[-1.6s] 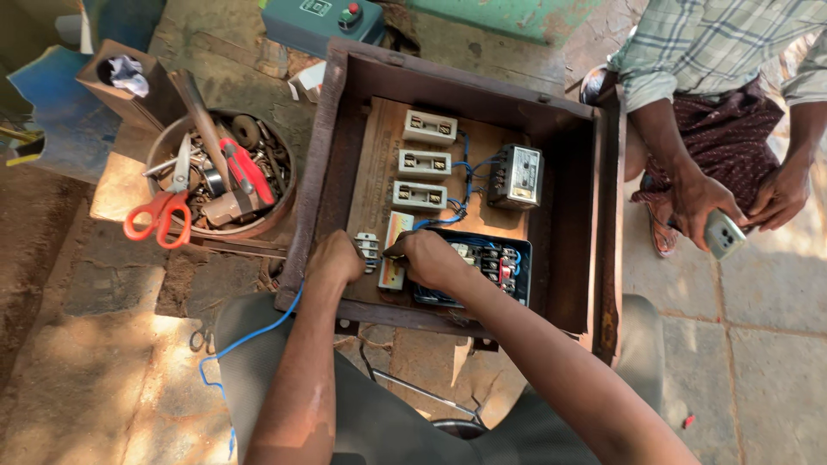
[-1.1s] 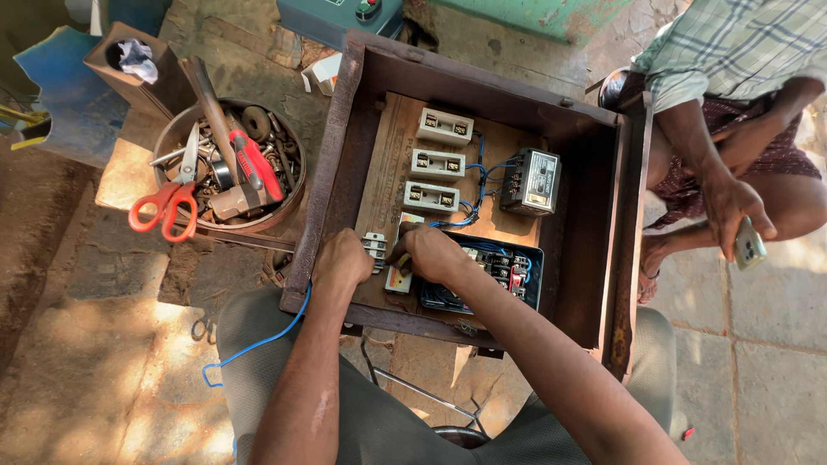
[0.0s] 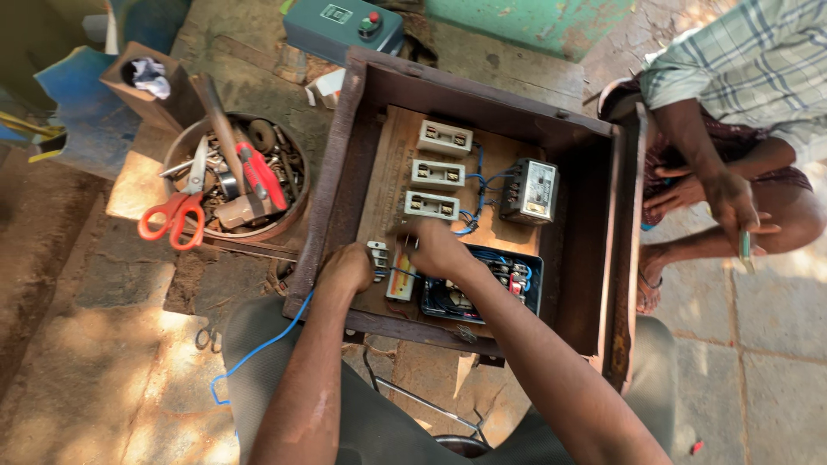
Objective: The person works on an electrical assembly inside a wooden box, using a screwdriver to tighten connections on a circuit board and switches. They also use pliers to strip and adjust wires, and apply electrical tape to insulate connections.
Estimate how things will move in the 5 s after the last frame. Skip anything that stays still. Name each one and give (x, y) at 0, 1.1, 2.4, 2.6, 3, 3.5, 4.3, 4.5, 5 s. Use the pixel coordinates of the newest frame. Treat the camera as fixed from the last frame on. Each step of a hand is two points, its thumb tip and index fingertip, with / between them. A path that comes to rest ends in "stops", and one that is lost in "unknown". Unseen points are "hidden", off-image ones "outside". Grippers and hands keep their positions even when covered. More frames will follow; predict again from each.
red-handled pliers: (253, 168) (390, 158) (431, 299) (425, 305) (408, 311) (406, 324) (453, 267) (463, 252) (469, 255)
long blue wire: (248, 355) (255, 363) (252, 383) (264, 385) (273, 377) (273, 375) (224, 349) (229, 283) (229, 283)
left hand: (362, 273)/(364, 265) (379, 269)/(379, 259) (361, 293)/(358, 295) (360, 301)/(359, 303) (363, 311)/(361, 311) (362, 313)/(360, 313) (230, 336)/(220, 316) (328, 298)/(316, 279) (366, 272)/(367, 264)
right hand: (398, 245)/(388, 231) (421, 224)/(425, 210) (476, 315)/(435, 322) (466, 319)/(423, 329) (452, 329)/(406, 338) (439, 354)/(413, 354) (492, 307)/(452, 294) (480, 290)/(458, 270) (468, 289)/(471, 273)

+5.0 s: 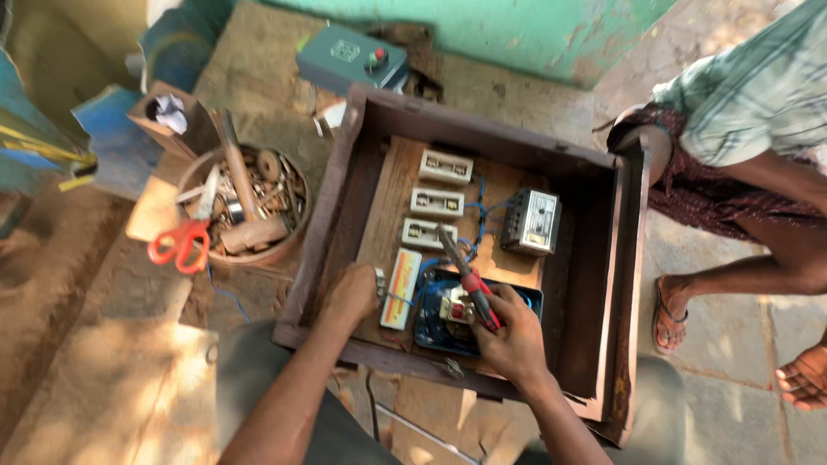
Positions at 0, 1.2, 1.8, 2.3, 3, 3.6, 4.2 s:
red-handled pliers: (473, 284) (504, 279) (491, 276) (474, 291) (458, 288) (459, 271) (450, 268)
short blue wire lead: (399, 298) (410, 284) (412, 287) (427, 273) (433, 271) (433, 261) (421, 250)
left hand: (375, 296)/(376, 287) (393, 302)/(388, 298) (388, 289)/(389, 285) (414, 277)/(424, 280) (429, 274)/(437, 277) (421, 252)/(430, 265) (445, 254)/(423, 262)
right hand: (473, 318)/(476, 302) (480, 313)/(479, 297) (480, 326)/(469, 303) (527, 347)/(481, 307) (508, 340)/(475, 325) (493, 309)/(479, 295) (492, 311)/(480, 286)

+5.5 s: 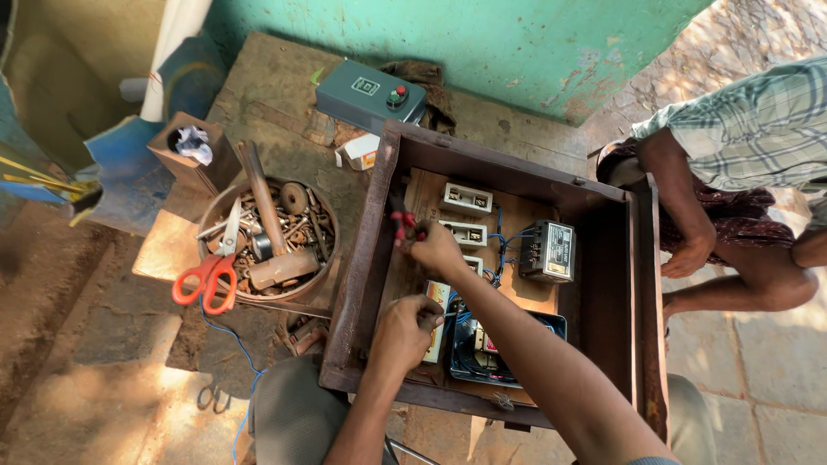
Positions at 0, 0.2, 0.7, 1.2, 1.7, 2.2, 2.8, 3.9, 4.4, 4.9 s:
red-handled pliers: (402, 222) (386, 237) stops
short blue wire lead: (448, 315) (449, 302) (450, 316) (457, 318) (453, 317) (442, 318) (430, 320) hidden (409, 319) (426, 317)
left hand: (437, 313)/(434, 309) (429, 309)/(430, 303) (441, 320)/(444, 317) (451, 325)/(451, 320) (448, 322)/(448, 312) (434, 323)/(433, 314) (417, 320)/(416, 313) (401, 324)/(393, 307) (401, 321)/(396, 308) (415, 313)/(411, 307)
right hand: (399, 240)/(410, 234) (420, 242)/(421, 234) (460, 320)/(459, 310) (466, 324)/(466, 315) (460, 322)/(461, 323) (447, 331)/(443, 312) (446, 330)/(445, 324) (424, 320)/(425, 313) (427, 322)/(430, 313) (436, 324)/(442, 319)

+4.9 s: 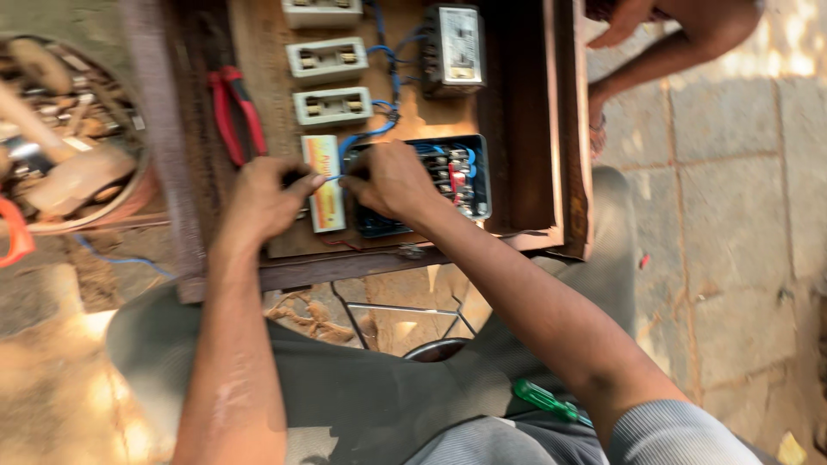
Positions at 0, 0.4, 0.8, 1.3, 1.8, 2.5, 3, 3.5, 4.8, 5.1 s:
short blue wire lead: (333, 178) (345, 165) (346, 161) (346, 174) (336, 191) (335, 190) (331, 180) (323, 175) (343, 178) (355, 183)
left hand: (318, 178)/(314, 172) (334, 172)/(336, 166) (333, 163)/(335, 159) (348, 190)/(340, 172) (329, 198)/(326, 190) (321, 190)/(321, 181) (315, 189)/(320, 169) (310, 193)/(315, 166) (320, 186)/(320, 171) (334, 191)/(331, 175)
right hand: (345, 183)/(351, 176) (353, 157)/(358, 156) (357, 167)/(359, 156) (367, 178)/(363, 164) (353, 197)/(347, 189) (353, 197)/(357, 185) (348, 188)/(364, 177) (331, 176)/(338, 149) (365, 165)/(368, 162) (370, 180)/(384, 168)

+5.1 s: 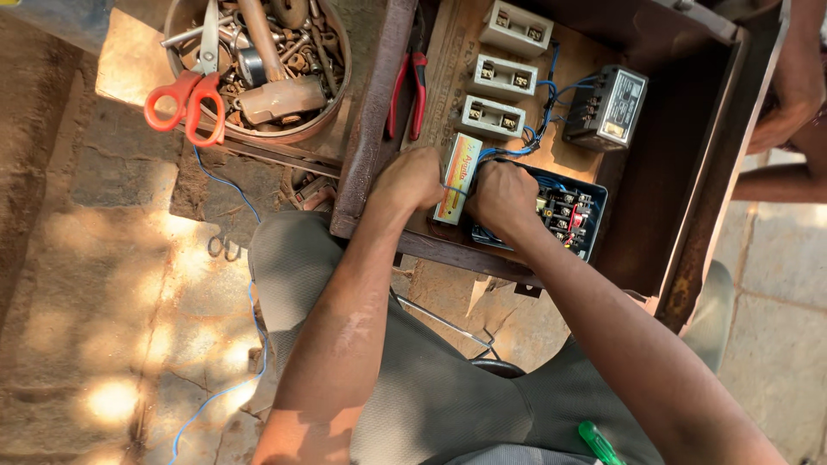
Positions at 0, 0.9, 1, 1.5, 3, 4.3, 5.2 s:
short blue wire lead: (455, 191) (468, 190) (467, 189) (471, 186) (473, 180) (487, 183) (470, 196)
left hand: (434, 190)/(435, 176) (443, 180)/(445, 170) (441, 181)/(444, 172) (446, 187)/(444, 180) (448, 160)/(444, 153) (459, 173)/(463, 165) (449, 161)/(450, 165)
right hand: (470, 194)/(485, 188) (489, 191)/(493, 192) (486, 183)/(492, 188) (480, 196)/(496, 182) (493, 184)/(495, 181) (496, 192)/(502, 176) (475, 207)/(486, 191)

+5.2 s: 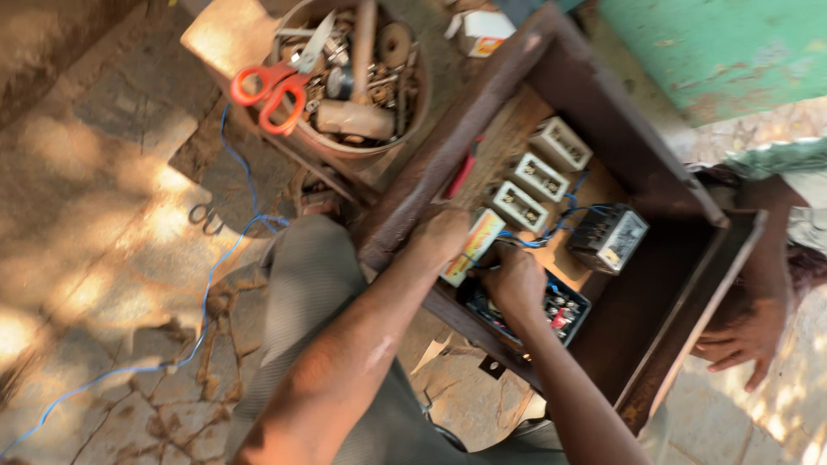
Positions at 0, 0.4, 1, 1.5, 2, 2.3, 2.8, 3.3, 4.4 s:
short blue wire lead: (468, 261) (444, 248) (435, 256) (436, 254) (433, 243) (434, 245) (432, 222) (430, 227) (458, 249)
left hand: (460, 224)/(458, 227) (435, 208)/(431, 216) (409, 231)/(405, 240) (422, 231)/(419, 222) (417, 214)/(423, 210) (414, 219)/(416, 214) (413, 218)/(413, 208) (413, 228)/(416, 216) (432, 258)/(430, 251)
right hand: (470, 273)/(484, 263) (449, 259)/(461, 252) (440, 263)/(449, 256) (444, 262)/(445, 252) (442, 255)/(445, 245) (444, 258)/(441, 249) (434, 232)/(436, 223) (430, 236)/(434, 226) (476, 264)/(476, 253)

